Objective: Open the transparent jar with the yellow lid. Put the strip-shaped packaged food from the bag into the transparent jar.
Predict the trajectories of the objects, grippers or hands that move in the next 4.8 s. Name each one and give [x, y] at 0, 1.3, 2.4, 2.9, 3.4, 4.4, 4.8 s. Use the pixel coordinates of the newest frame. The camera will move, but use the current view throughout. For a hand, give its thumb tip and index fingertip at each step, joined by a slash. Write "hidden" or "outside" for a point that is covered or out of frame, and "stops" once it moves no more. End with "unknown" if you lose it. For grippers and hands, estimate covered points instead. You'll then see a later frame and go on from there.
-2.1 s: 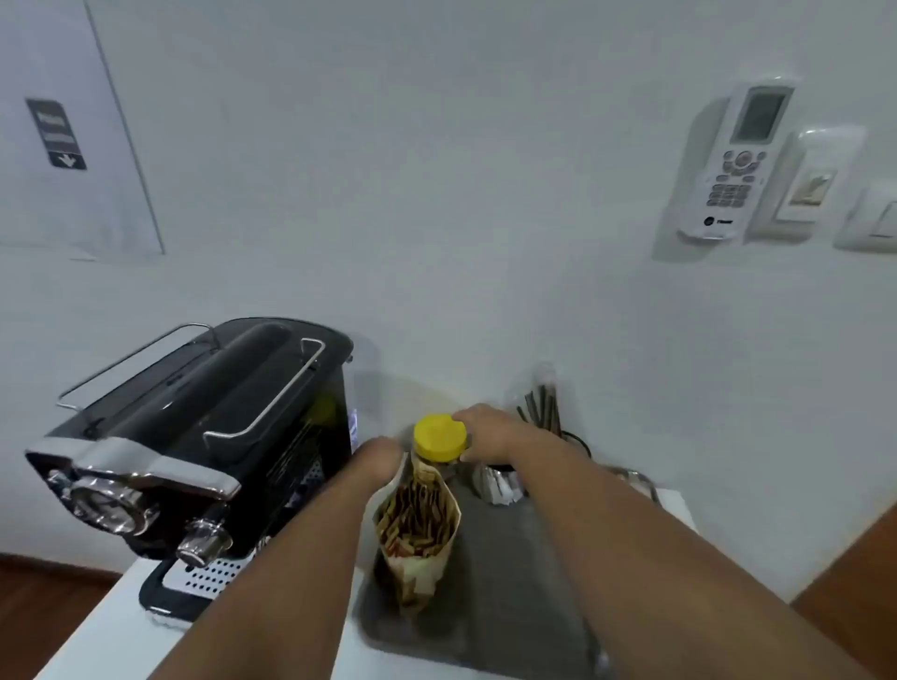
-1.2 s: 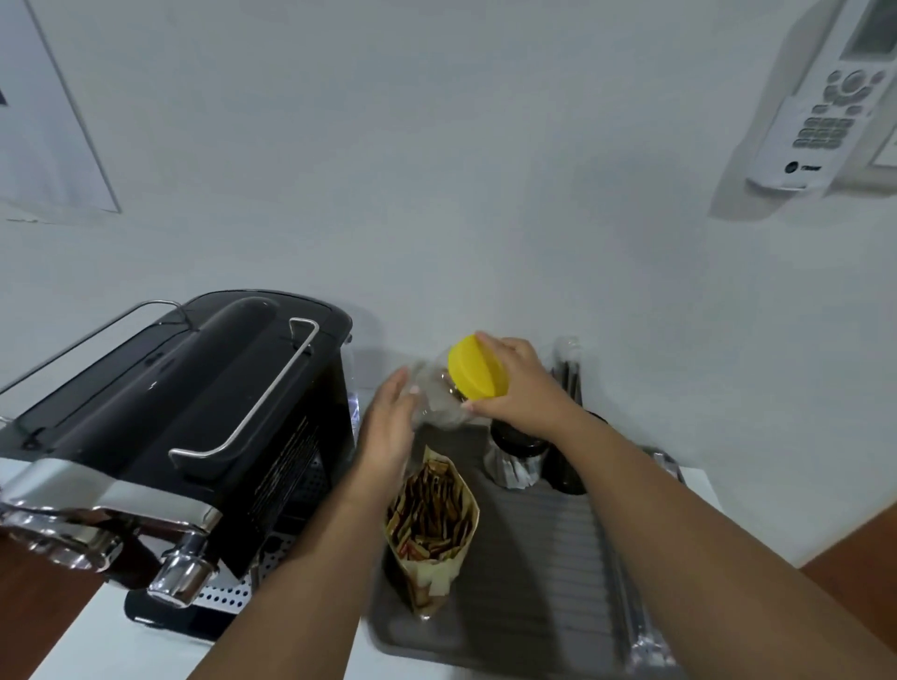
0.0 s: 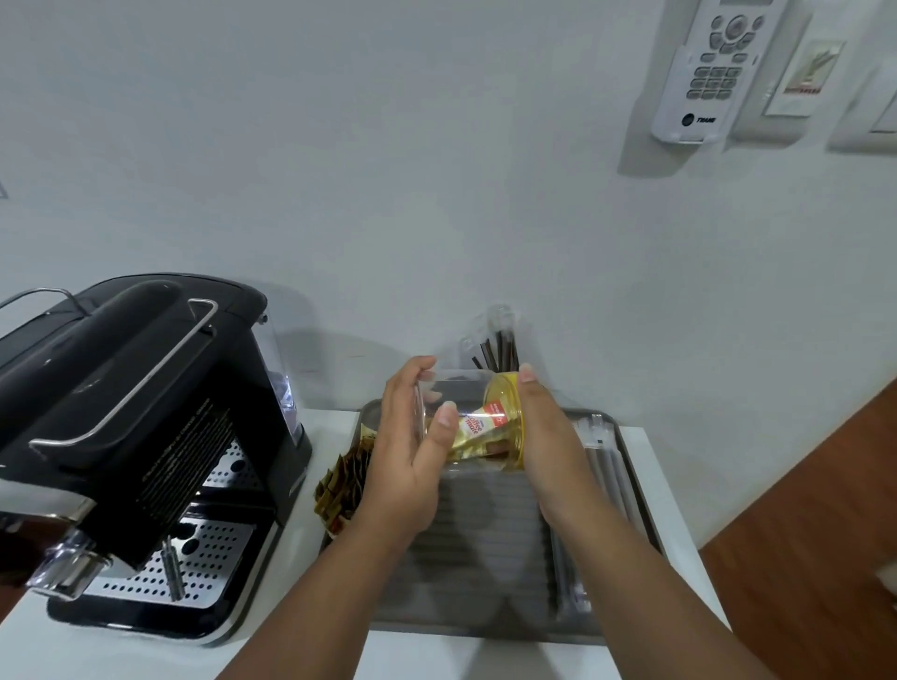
transparent plastic jar: [467, 421] [439, 432] [423, 432] [415, 447] [434, 453] [420, 438] [407, 435]
yellow jar lid: [509, 419] [491, 431] [549, 429] [508, 498] [506, 509] stops
left hand: [460, 399]/[442, 354] [391, 380]/[412, 362] [366, 391]/[416, 407] [356, 400]/[402, 409] [388, 394]/[416, 392] [356, 394]/[397, 380] [339, 392]/[382, 378]
right hand: [521, 362]/[479, 377] [493, 403]/[477, 370] [520, 441]/[556, 386] [500, 526]/[526, 469] [513, 432]/[509, 415] [512, 465]/[494, 404] [470, 500]/[482, 408]

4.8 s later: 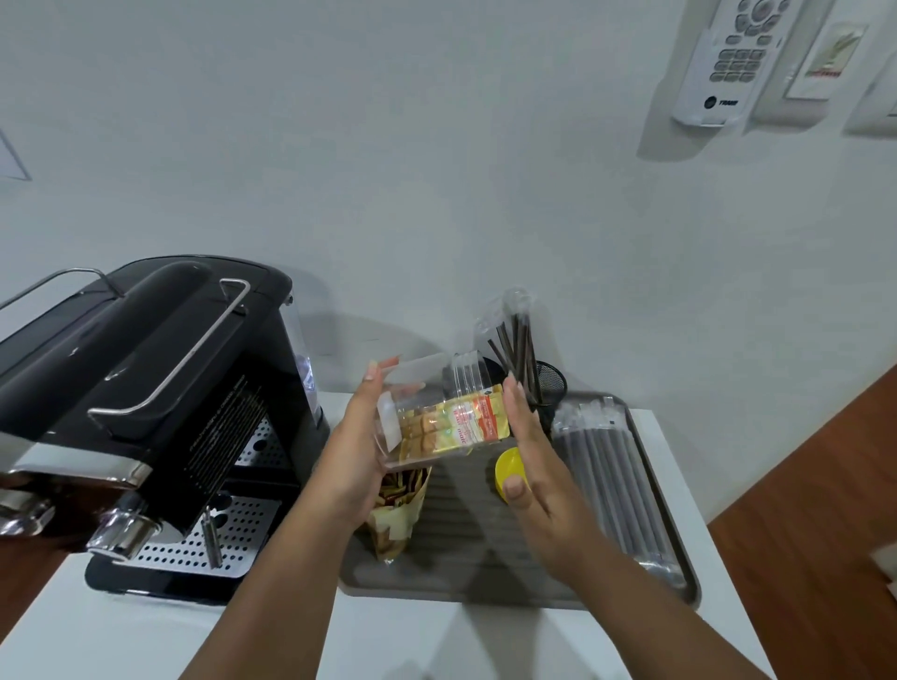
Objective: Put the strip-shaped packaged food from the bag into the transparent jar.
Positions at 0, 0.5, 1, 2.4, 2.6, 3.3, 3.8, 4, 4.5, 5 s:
transparent plastic jar: [436, 409] [357, 386] [372, 406] [399, 404] [405, 404] [411, 413] [437, 406] [439, 409] [461, 407] [472, 403]
open bag of sachets: [397, 508] [387, 486] [438, 486] [483, 492] stops
bunch of yellow stick sachets: hidden hidden hidden hidden hidden [549, 393] [545, 364] [534, 372] [483, 400] [489, 394]
left hand: [374, 367]/[409, 355] [277, 356]/[337, 351] [307, 377]/[351, 377] [337, 375]/[368, 376] [342, 373]/[373, 373] [350, 380]/[389, 378] [377, 370]/[426, 370] [379, 370]/[423, 372] [402, 364]/[432, 357] [416, 359]/[441, 353]
right hand: [505, 466]/[509, 383] [420, 435]/[435, 446] [485, 452]/[488, 467] [510, 454]/[474, 466] [514, 446]/[481, 457] [581, 388]/[571, 374] [590, 382]/[573, 353] [569, 379]/[563, 360] [552, 408]/[506, 376] [546, 393]/[534, 336]

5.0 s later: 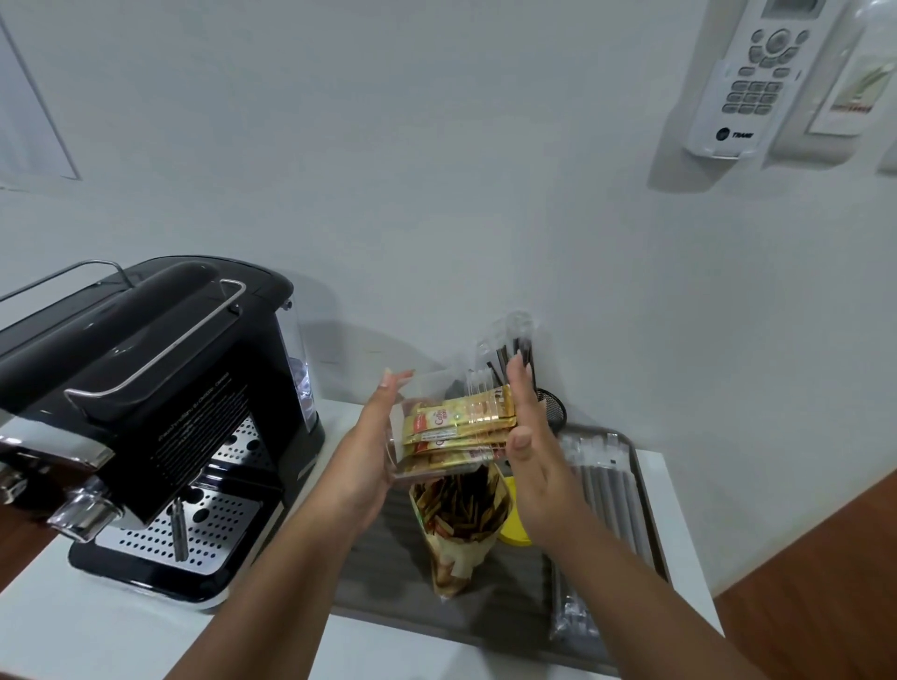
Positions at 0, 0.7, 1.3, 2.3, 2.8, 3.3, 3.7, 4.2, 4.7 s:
transparent plastic jar: [447, 425] [388, 417] [387, 420] [395, 419] [387, 414] [411, 409] [418, 404] [422, 408] [428, 407]
bunch of yellow stick sachets: [460, 416] [398, 409] [395, 410] [403, 410] [397, 405] [423, 400] [427, 398] hidden hidden
bunch of yellow stick sachets: hidden hidden hidden hidden [488, 458] [542, 330] [503, 363] [461, 390] [433, 389]
left hand: [391, 373]/[424, 370] [326, 375]/[368, 373] [320, 378]/[365, 378] [333, 375]/[377, 380] [327, 372]/[370, 375] [347, 362]/[385, 369] [354, 356]/[399, 368] stops
right hand: [514, 421]/[516, 362] [480, 473]/[448, 445] [483, 477]/[435, 464] [477, 469]/[448, 481] [517, 432]/[494, 431] [587, 335]/[590, 320] [542, 368]/[542, 350] [533, 376]/[509, 367] [520, 384]/[493, 339]

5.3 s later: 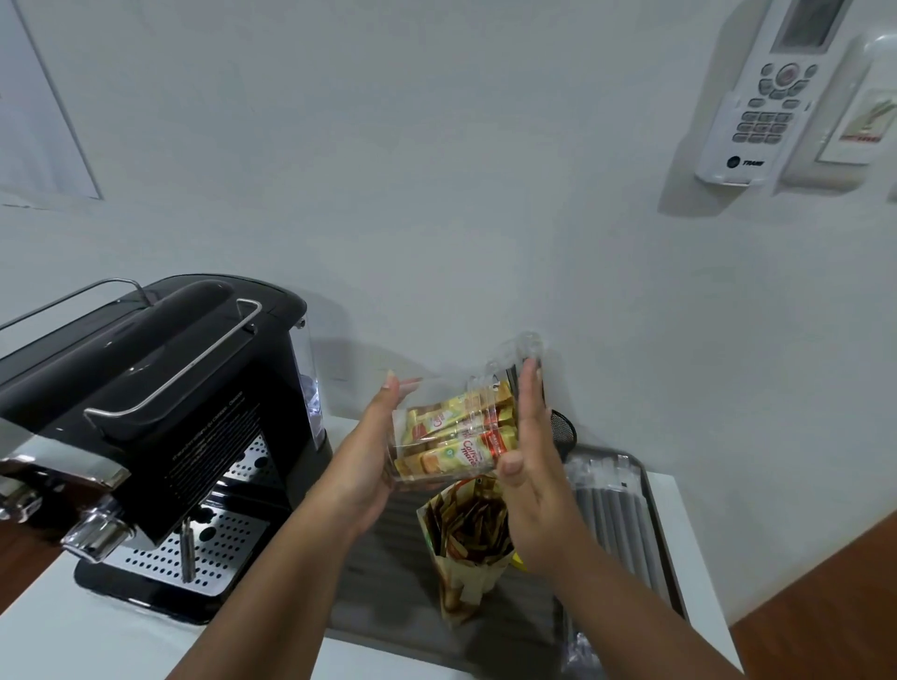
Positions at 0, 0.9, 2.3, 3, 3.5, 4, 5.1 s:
transparent plastic jar: [451, 432] [395, 431] [403, 428] [425, 432] [432, 433] stops
bunch of yellow stick sachets: [457, 414] [398, 417] hidden hidden hidden hidden hidden
bunch of yellow stick sachets: hidden hidden [549, 415] [526, 405] [506, 417] [498, 417] [441, 420]
left hand: [391, 376]/[428, 380] [333, 384]/[380, 389] [343, 383]/[380, 386] [370, 382]/[412, 393] [380, 381]/[421, 394] [380, 378]/[429, 394] [378, 376]/[429, 385]
right hand: [509, 441]/[532, 366] [476, 497]/[443, 465] [577, 418]/[568, 397] [572, 424]/[546, 400] [554, 424]/[525, 414] [542, 425]/[514, 414] [502, 455]/[484, 370]

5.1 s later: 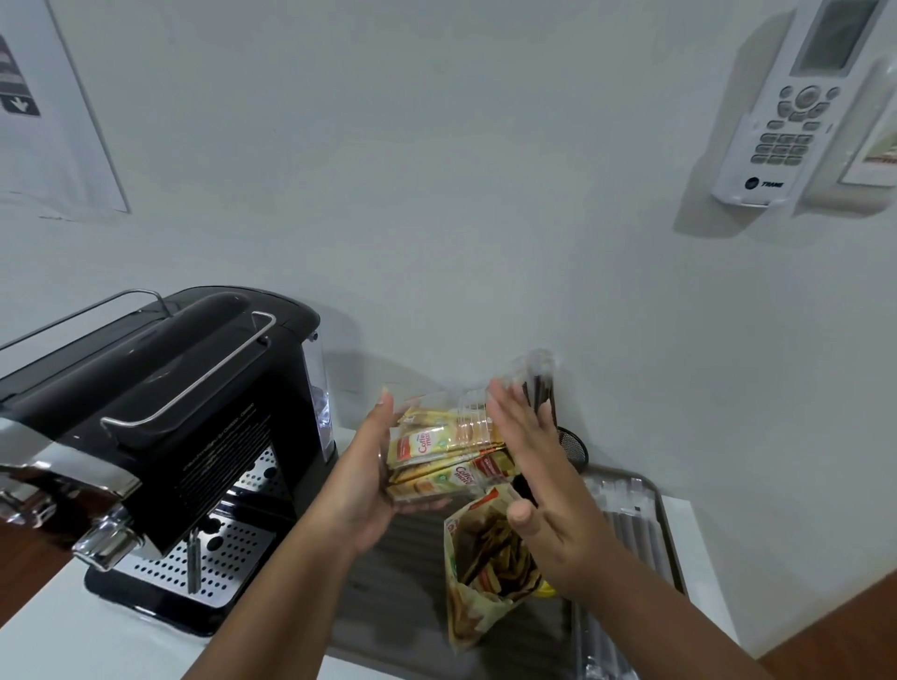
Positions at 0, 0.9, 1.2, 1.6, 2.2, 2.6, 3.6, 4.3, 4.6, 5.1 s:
transparent plastic jar: [444, 446] [444, 463] [442, 461] [444, 454] [410, 467] [412, 477] [437, 455] [442, 451] stops
bunch of yellow stick sachets: [448, 439] [452, 458] [450, 453] [449, 446] [409, 454] [410, 464] hidden hidden hidden hidden
bunch of yellow stick sachets: hidden hidden hidden hidden hidden hidden [565, 390] [530, 412] [538, 420] [544, 422]
left hand: [388, 392]/[438, 402] [395, 400]/[440, 409] [390, 401]/[439, 413] [386, 397]/[435, 406] [347, 415]/[402, 423] [349, 424]/[401, 434] [376, 397]/[427, 413] [386, 391]/[432, 409] stops
right hand: [509, 478]/[494, 389] [513, 469]/[482, 432] [526, 436]/[503, 408] [534, 449]/[532, 374] [511, 513]/[488, 478] [520, 533]/[461, 524] [622, 397]/[587, 370] [590, 395]/[554, 388] [568, 410]/[547, 395] [568, 427]/[551, 403]

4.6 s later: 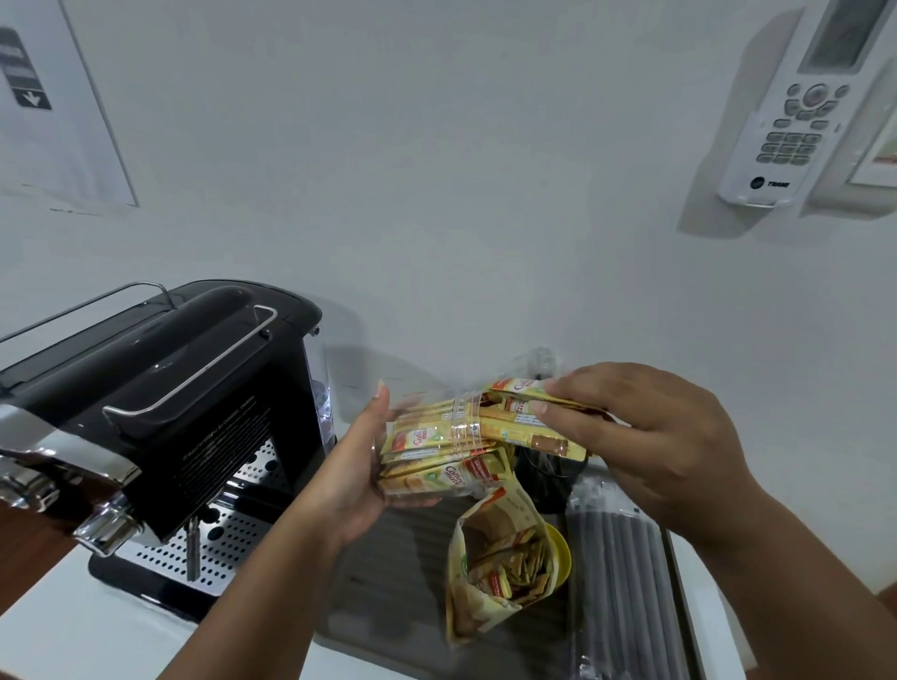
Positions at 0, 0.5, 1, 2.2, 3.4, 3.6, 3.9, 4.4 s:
transparent plastic jar: [439, 447] [442, 447] [437, 445] [449, 455] [417, 453] [415, 459] [410, 470] [408, 475]
bunch of yellow stick sachets: [533, 419] [538, 421] [532, 422] [536, 356] [577, 377] hidden hidden hidden
left hand: [384, 387]/[432, 404] [385, 387]/[433, 403] [376, 386]/[427, 405] [393, 397]/[456, 425] [358, 406]/[422, 430] [350, 416]/[415, 434] [347, 430]/[406, 445] [344, 433]/[404, 443]
right hand: [563, 409]/[542, 395] [563, 427]/[546, 402] [560, 421]/[551, 399] [588, 371]/[576, 347] [626, 377]/[613, 366] [551, 487]/[516, 490] [538, 510]/[513, 478] [521, 600]/[531, 520]

